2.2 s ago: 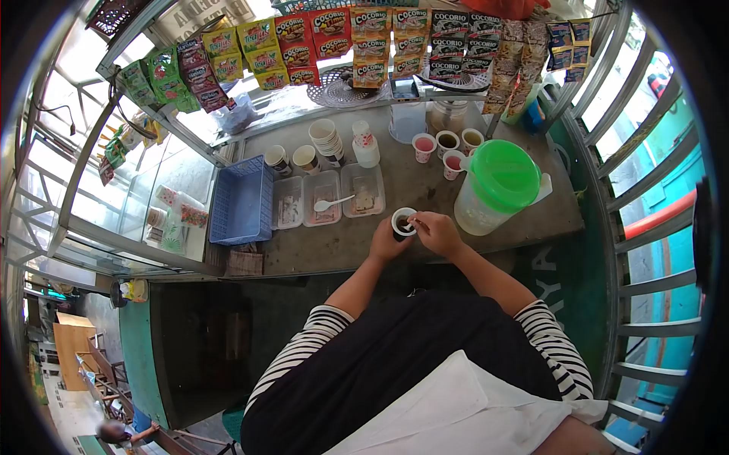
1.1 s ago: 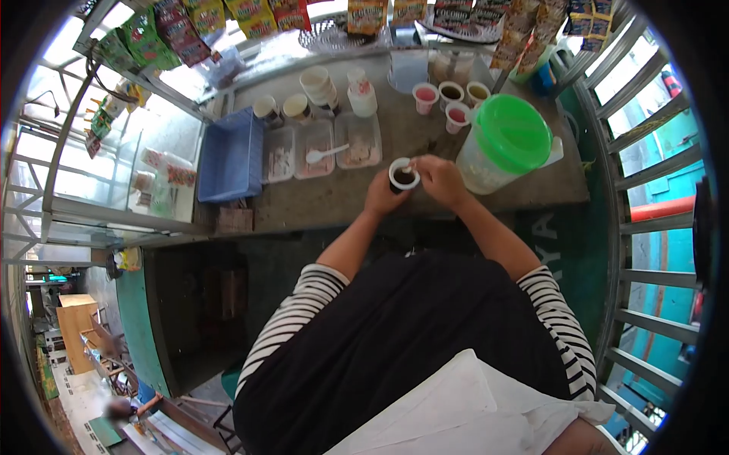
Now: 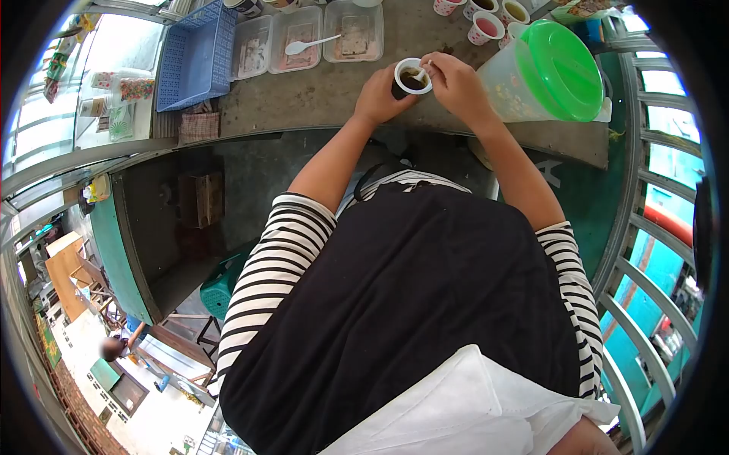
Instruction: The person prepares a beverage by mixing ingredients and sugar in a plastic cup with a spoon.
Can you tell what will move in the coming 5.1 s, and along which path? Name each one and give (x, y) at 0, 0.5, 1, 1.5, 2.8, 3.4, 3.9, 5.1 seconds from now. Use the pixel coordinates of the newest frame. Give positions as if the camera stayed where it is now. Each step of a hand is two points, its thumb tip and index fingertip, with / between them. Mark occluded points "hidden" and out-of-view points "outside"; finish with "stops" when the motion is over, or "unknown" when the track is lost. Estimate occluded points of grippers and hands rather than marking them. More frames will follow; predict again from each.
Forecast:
right hand: (428, 69)/(421, 61) (432, 72)/(422, 66) (430, 67)/(426, 62) (437, 60)/(430, 61) (431, 74)/(426, 72) (424, 87)/(421, 82) (438, 78)/(434, 72) (444, 80)/(438, 78)

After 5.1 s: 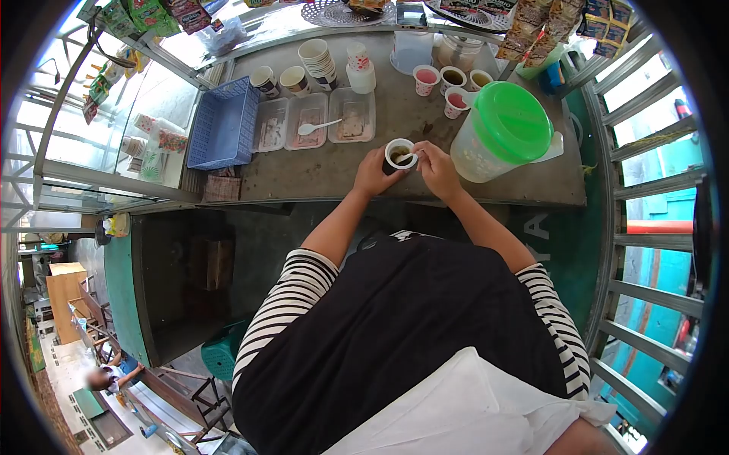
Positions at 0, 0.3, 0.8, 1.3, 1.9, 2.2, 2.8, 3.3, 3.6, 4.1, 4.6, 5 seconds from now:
plastic cup of dark tea: (400, 156) (403, 159) (404, 159) (433, 108) (405, 123) (367, 154) (342, 161) (266, 176) (260, 176) (265, 171) stops
white plastic spoon: (406, 156) (409, 153) (415, 152) (459, 99) (415, 116) (372, 146) (352, 143) (271, 158) (267, 161) (274, 159) stops
white plastic spoon: (316, 126) (316, 126) (316, 126) (316, 126) (316, 126) (316, 126) (316, 126) (311, 127) (308, 116) (292, 140) (303, 137) (310, 137)
left hand: (406, 172)/(395, 146) (414, 173)/(402, 151) (416, 171)/(405, 148) (445, 134)/(430, 91) (419, 148)/(400, 102) (382, 173)/(363, 136) (357, 175)/(342, 148) (277, 185)/(265, 166) (268, 187)/(261, 165) (272, 184)/(266, 159) stops
right hand: (420, 151)/(415, 151) (424, 148)/(419, 146) (427, 149)/(425, 145) (476, 89)/(471, 84) (434, 107)/(428, 101) (381, 133)/(377, 130) (377, 118)/(371, 117) (326, 127)/(331, 118) (324, 116)/(328, 113) (308, 134)/(310, 132) (318, 130)/(320, 128) (323, 135)/(329, 132)

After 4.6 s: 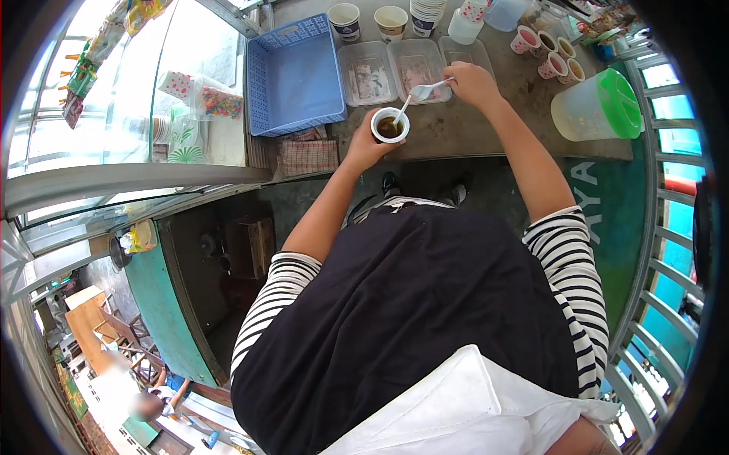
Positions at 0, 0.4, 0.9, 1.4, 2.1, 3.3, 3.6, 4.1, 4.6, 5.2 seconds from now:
plastic cup of dark tea: (390, 126) (389, 125) (401, 113) (397, 92) (414, 53) (431, 49) (451, 58) (504, 74) (558, 73) (584, 91)
white plastic spoon: (402, 110) (402, 112) (414, 101) (415, 80) (439, 41) (440, 39) (465, 64) (517, 65) (579, 68) (603, 100)
white plastic spoon: (429, 88) (427, 88) (426, 79) (445, 53) (435, 84) stops
left hand: (404, 142)/(387, 111) (401, 142)/(385, 110) (412, 131)/(399, 99) (411, 111)/(394, 80) (430, 78)/(408, 30) (443, 81)/(433, 32) (457, 89)/(450, 39) (508, 98)/(504, 52) (566, 97)/(557, 56) (587, 109)/(584, 75)
right hand: (447, 81)/(448, 80) (445, 87)/(447, 83) (452, 79)/(451, 74) (477, 64)/(472, 57) (440, 35)/(432, 21) (492, 12)/(474, 17) (490, 45)/(483, 47) (532, 47)/(524, 54) (620, 84)/(608, 79) (611, 104)/(608, 101)

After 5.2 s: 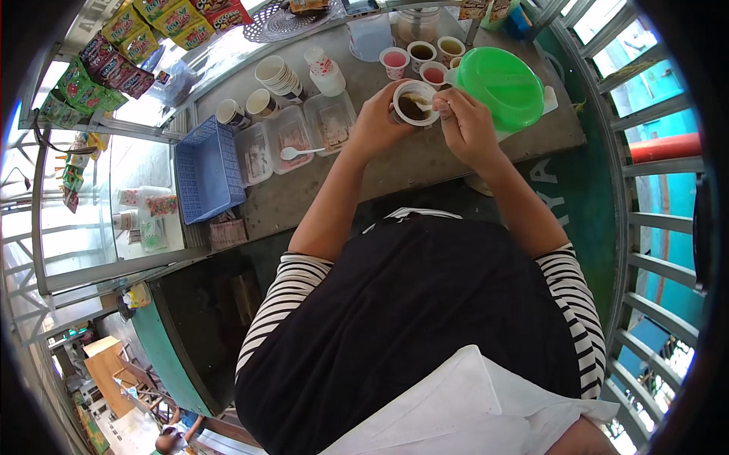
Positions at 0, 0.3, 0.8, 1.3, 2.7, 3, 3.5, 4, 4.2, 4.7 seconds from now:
plastic cup of dark tea: (416, 104) (408, 96) (409, 91) (401, 111) (403, 143) stops
white plastic spoon: (425, 106) (424, 90) (446, 70) (414, 104) (409, 124) (407, 121) stops
clear pitcher with green lid: (494, 94) (494, 94) (494, 94) (494, 94) (472, 120) (458, 122) (452, 123) (457, 124) stops
left hand: (424, 124)/(413, 83) (421, 116)/(404, 79) (427, 107)/(403, 74) (417, 131)/(395, 94) (408, 158)/(395, 134) stops
right hand: (439, 104)/(436, 103) (460, 96)/(450, 97) (504, 80)/(488, 77) (438, 103)/(429, 93) (499, 94)/(483, 77) (478, 98)/(467, 80) (456, 103)/(447, 83) (456, 110)/(446, 90) (454, 112)/(445, 91) (461, 106)/(453, 86)

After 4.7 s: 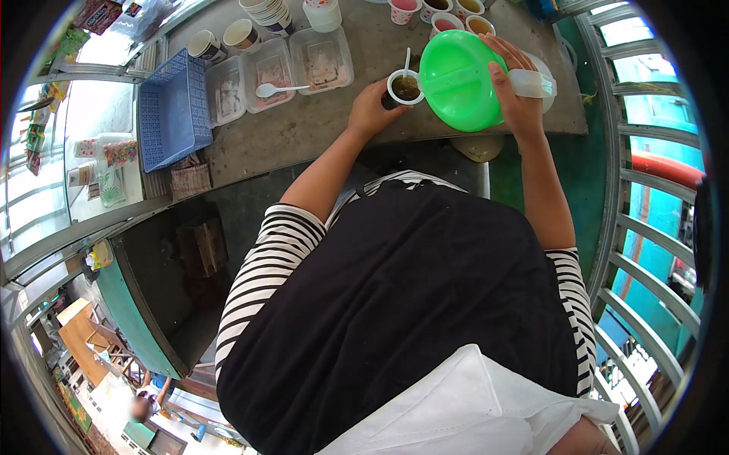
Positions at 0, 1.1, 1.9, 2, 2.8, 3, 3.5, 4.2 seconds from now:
plastic cup of dark tea: (404, 89) (404, 89) (404, 90) (404, 88) (408, 86) (414, 82) (458, 51) (485, 105)
white plastic spoon: (407, 66) (402, 68) (404, 68) (403, 68) (406, 63) (412, 58) (455, 21) (499, 94)
clear pitcher with green lid: (478, 81) (476, 86) (482, 87) (482, 88) (537, 80) (536, 78) (528, 69) (528, 69)
left hand: (409, 108)/(397, 81) (408, 108)/(396, 80) (410, 109)/(398, 80) (409, 109)/(397, 80) (417, 102)/(402, 72) (424, 100)/(410, 69) (463, 76)/(447, 35) (478, 127)/(482, 84)
right hand: (490, 63)/(483, 39) (489, 69)/(484, 46) (490, 75)/(490, 50) (488, 74)/(487, 50) (594, 97)/(583, 76) (587, 107)/(576, 85) (512, 111)/(532, 109) (503, 88)/(504, 80)

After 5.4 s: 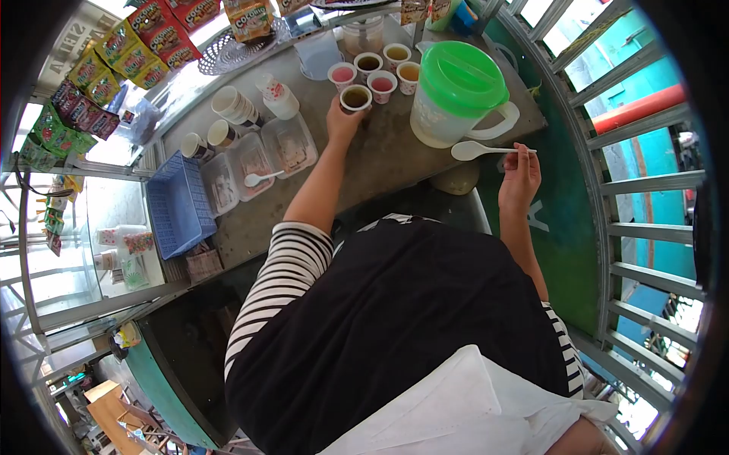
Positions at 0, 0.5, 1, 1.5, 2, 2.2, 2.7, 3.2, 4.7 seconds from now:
white plastic spoon: (483, 150) (470, 156) (342, 155) (264, 169) (313, 183) (333, 191) (377, 175) (355, 111) (415, 121)
short stack of red-patterned plastic cups: (270, 88) (270, 88) (270, 88) (270, 88) (270, 88) (270, 88) (270, 86) (232, 63) (268, 86)
red-patterned plastic cup: hidden hidden hidden hidden hidden hidden hidden (243, 69) (363, 160)
left hand: (370, 108)/(351, 93) (366, 102)/(342, 86) (262, 162)/(254, 154) (173, 216)/(168, 210) (217, 122)/(217, 109) (258, 97)/(256, 76) (276, 86)/(270, 64) (233, 63)/(220, 48) (271, 80)/(262, 60)
right hand: (524, 147)/(516, 145) (509, 150)/(502, 150) (375, 140)/(376, 146) (265, 189)/(267, 183) (300, 201)/(304, 192) (318, 206)/(322, 198) (358, 195)/(362, 186) (356, 141)/(356, 139) (386, 171)/(395, 139)

